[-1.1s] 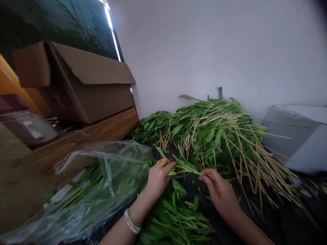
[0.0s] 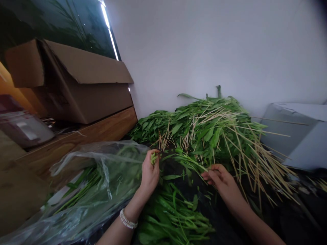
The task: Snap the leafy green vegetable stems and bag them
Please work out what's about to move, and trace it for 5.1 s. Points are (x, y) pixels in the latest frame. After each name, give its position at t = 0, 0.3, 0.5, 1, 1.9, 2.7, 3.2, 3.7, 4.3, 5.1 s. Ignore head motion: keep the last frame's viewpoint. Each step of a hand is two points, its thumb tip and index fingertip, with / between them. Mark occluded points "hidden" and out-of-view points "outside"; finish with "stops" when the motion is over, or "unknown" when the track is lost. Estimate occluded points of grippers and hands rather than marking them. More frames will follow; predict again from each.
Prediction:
bunch of snapped green stems: (154, 159) (161, 164) (160, 165) (169, 176) (157, 161) (165, 168) (164, 165) (157, 161) (177, 184) (176, 183)
leafy green vegetable sprig: (190, 163) (188, 162) (189, 162) (188, 171) (192, 163) (189, 163) (188, 167) (190, 165) (186, 167) (187, 171)
left hand: (158, 155)/(159, 153) (165, 160)/(168, 158) (162, 159)/(166, 155) (178, 172)/(180, 163) (161, 155)/(165, 154) (172, 165)/(175, 164) (167, 163)/(168, 161) (162, 157)/(161, 152) (181, 174)/(187, 168) (180, 174)/(184, 171)
right hand: (208, 169)/(210, 170) (205, 171)/(207, 173) (207, 173)/(206, 173) (204, 180)/(198, 180) (208, 168)/(210, 170) (203, 173)/(205, 174) (199, 172)/(200, 176) (205, 170)/(208, 174) (194, 179)/(197, 180) (197, 178)/(193, 182)

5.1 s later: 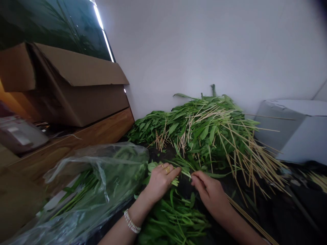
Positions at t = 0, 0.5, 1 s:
bunch of snapped green stems: (173, 182) (170, 175) (146, 158)
left hand: (177, 173)/(181, 170) (174, 169)/(177, 170) (152, 152)/(156, 153)
right hand: (194, 176)/(190, 180) (192, 179)/(189, 187) (196, 174)/(191, 179)

